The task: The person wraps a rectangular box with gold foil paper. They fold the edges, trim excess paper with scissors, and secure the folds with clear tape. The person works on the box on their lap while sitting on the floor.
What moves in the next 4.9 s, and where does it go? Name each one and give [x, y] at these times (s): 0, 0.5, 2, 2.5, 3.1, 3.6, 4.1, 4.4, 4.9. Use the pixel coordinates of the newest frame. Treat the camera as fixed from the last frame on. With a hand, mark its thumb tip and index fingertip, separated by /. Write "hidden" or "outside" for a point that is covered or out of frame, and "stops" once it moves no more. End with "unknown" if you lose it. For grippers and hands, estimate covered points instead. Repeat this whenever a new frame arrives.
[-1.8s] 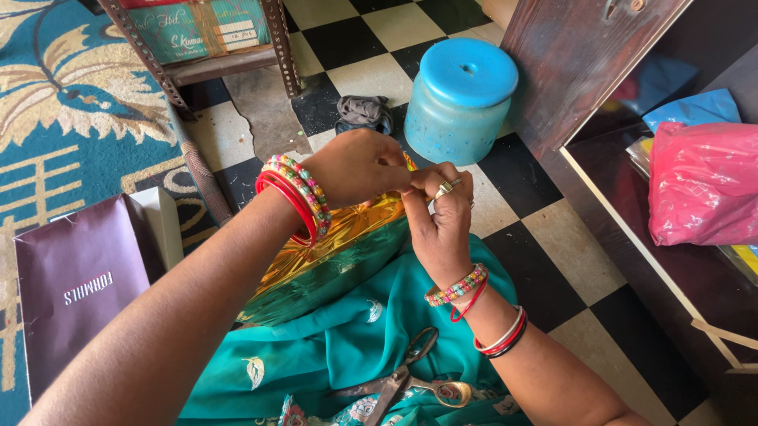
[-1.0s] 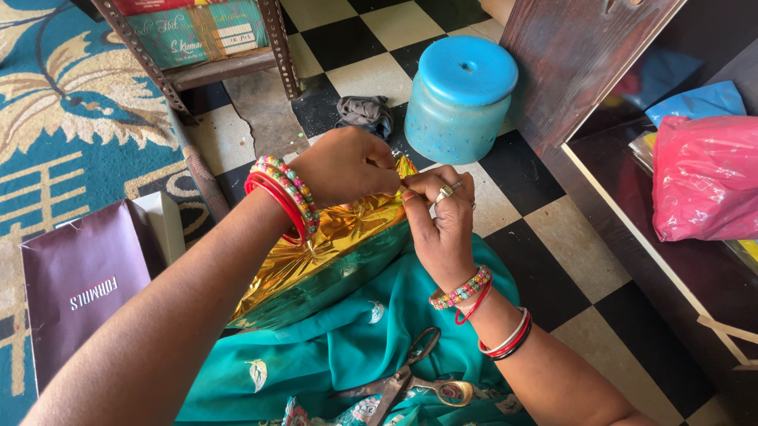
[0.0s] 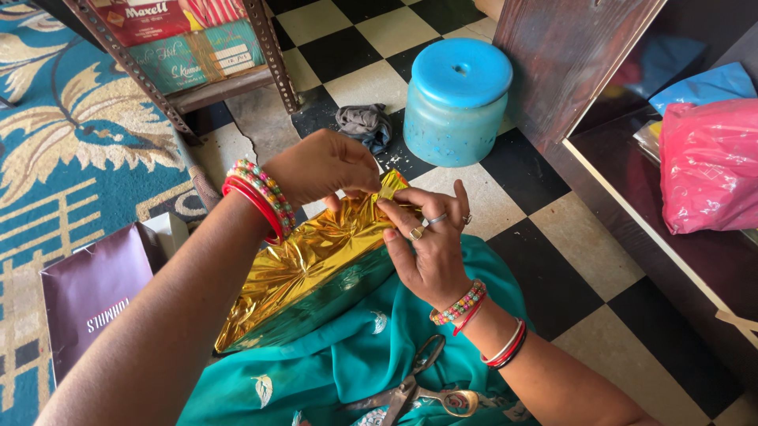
left hand: [374, 185]/[377, 186] [382, 183]/[380, 190] [382, 208]/[378, 195] [384, 211]/[380, 195] [386, 203]/[367, 196] [378, 200]/[350, 186] [382, 204]/[355, 192] [387, 200]/[368, 196] [383, 199]/[373, 196]
right hand: [387, 231]/[380, 201] [402, 234]/[414, 182] [408, 226]/[406, 196] [403, 234]/[391, 208] [404, 239]/[393, 212] [403, 241]/[393, 214] [398, 250]/[398, 218] [393, 248]/[391, 207] [393, 249]/[387, 213]

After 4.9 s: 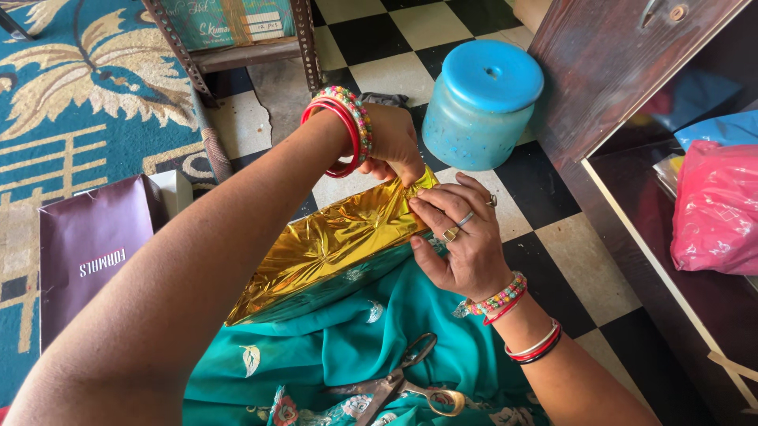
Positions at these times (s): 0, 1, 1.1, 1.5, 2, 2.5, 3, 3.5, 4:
box wrapped in gold foil: [334, 251] [321, 253] [319, 255] [318, 254] [323, 250] [335, 246] [353, 233] [354, 233] [341, 247]
metal scissors: [394, 380] [394, 380] [394, 380] [394, 380] [394, 380] [394, 380] [394, 380] [392, 373] [472, 363]
small roll of clear tape: hidden [377, 178] [396, 167] hidden hidden hidden hidden hidden hidden
left hand: [407, 186]/[396, 182] [396, 194]/[403, 179] [391, 205]/[399, 179] [407, 178]/[409, 176] [409, 169]/[410, 173] [409, 177]/[404, 172] [406, 164]/[414, 149] [401, 172]/[406, 157] [398, 179]/[398, 173]
right hand: [414, 238]/[412, 200] [416, 236]/[413, 200] [416, 236]/[413, 199] [414, 235]/[412, 199] [414, 235]/[413, 197] [412, 232]/[411, 199] [408, 240]/[413, 209] [432, 386]/[407, 359] [526, 380]/[509, 346]

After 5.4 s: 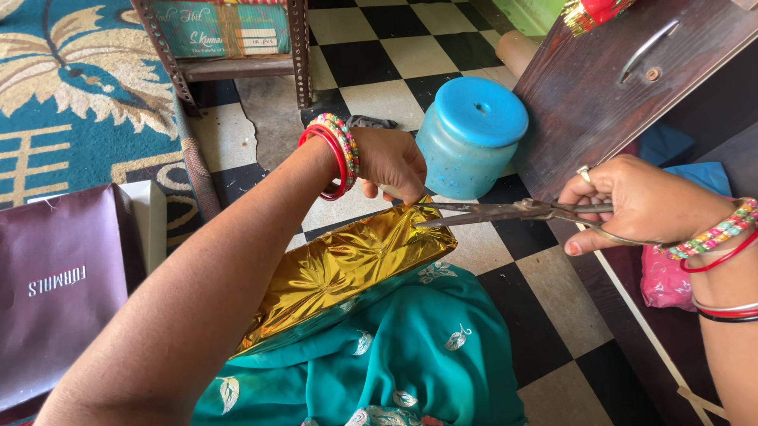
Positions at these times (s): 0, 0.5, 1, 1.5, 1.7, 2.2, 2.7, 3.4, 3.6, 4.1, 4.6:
box wrapped in gold foil: [346, 270] [347, 272] [346, 271] [347, 273] [347, 275] [356, 296] [356, 296] [368, 340] [349, 351] [315, 324] [359, 363]
metal scissors: [528, 211] [527, 207] [506, 199] [502, 199] [502, 201] [516, 238] [404, 413] [400, 424] stops
small roll of clear tape: hidden hidden [395, 194] [392, 196] [392, 198] hidden hidden hidden hidden [253, 251] [275, 291]
left hand: [410, 204]/[404, 203] [412, 203]/[407, 201] [409, 201]/[405, 201] [411, 204]/[402, 202] [410, 205]/[406, 205] [416, 196]/[412, 197] [422, 203]/[421, 203] [435, 227]/[428, 225] [417, 199]/[414, 200] [270, 223]/[280, 229] [288, 268]/[293, 274]
right hand: [567, 254]/[569, 225] [560, 250]/[561, 219] [538, 240]/[536, 208] [532, 238]/[537, 207] [531, 237]/[537, 210] [548, 282]/[553, 261] [445, 388]/[417, 365] [444, 316]/[428, 253] [430, 360]/[382, 281] [379, 314]/[350, 259] outside/[415, 384]

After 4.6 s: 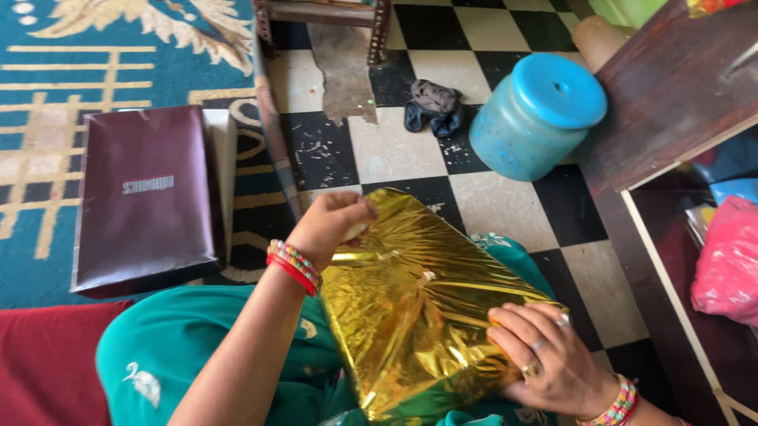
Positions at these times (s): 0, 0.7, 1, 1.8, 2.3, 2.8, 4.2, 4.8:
box wrapped in gold foil: [424, 305] [417, 289] [422, 288] [403, 250] [379, 127] [371, 151] [366, 161] [383, 174]
left hand: [372, 211]/[374, 218] [317, 249]/[320, 255] [308, 252]/[313, 260] [291, 203]/[296, 207] [270, 79]/[277, 88] [265, 125]/[271, 127] [273, 126]/[271, 127] [385, 188]/[376, 183]
right hand: [497, 367]/[486, 324] [431, 225]/[420, 219] [413, 216]/[404, 204] [410, 168]/[417, 147] [428, 62]/[446, 26] [427, 147]/[456, 101] [409, 125]/[407, 115] [405, 129]/[409, 117]

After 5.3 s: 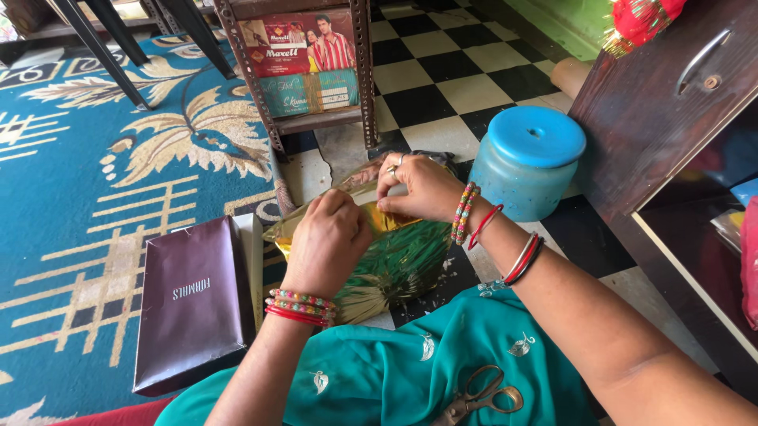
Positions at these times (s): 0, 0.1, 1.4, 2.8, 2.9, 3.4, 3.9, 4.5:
box wrapped in gold foil: [377, 243] [377, 241] [371, 238] [379, 231] [378, 232] [376, 234] [374, 230] [379, 227]
left hand: [365, 224]/[358, 220] [364, 223]/[358, 219] [368, 219]/[360, 212] [354, 249]/[350, 242] [357, 242]/[351, 238] [362, 221]/[356, 213] [358, 205]/[357, 209] [369, 209]/[367, 206]
right hand: [380, 206]/[383, 198] [380, 207]/[383, 197] [381, 231]/[377, 218] [383, 218]/[381, 205] [384, 217]/[381, 204] [390, 223]/[375, 202] [388, 224]/[379, 210] [395, 216]/[379, 209]

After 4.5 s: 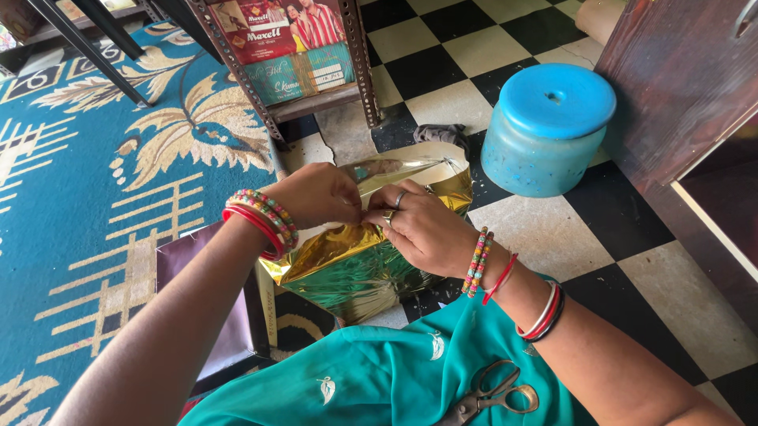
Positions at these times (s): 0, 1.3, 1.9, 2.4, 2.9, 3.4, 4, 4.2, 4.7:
small roll of clear tape: hidden [336, 239] [337, 236] [335, 232] [337, 231] [332, 233] [303, 201] [277, 235] [314, 245]
left hand: [356, 220]/[356, 214] [360, 222]/[361, 223] [363, 221]/[364, 223] [359, 216]/[362, 217] [361, 212]/[364, 215] [355, 216]/[356, 218] [319, 175]/[325, 178] [276, 209]/[286, 206] [334, 255]/[327, 245]
right hand: [382, 230]/[365, 223] [376, 224]/[362, 208] [371, 222]/[367, 218] [362, 228]/[358, 212] [366, 217]/[367, 214] [373, 211]/[372, 214] [372, 236]/[356, 223] [374, 230]/[351, 210] [381, 217]/[357, 181]

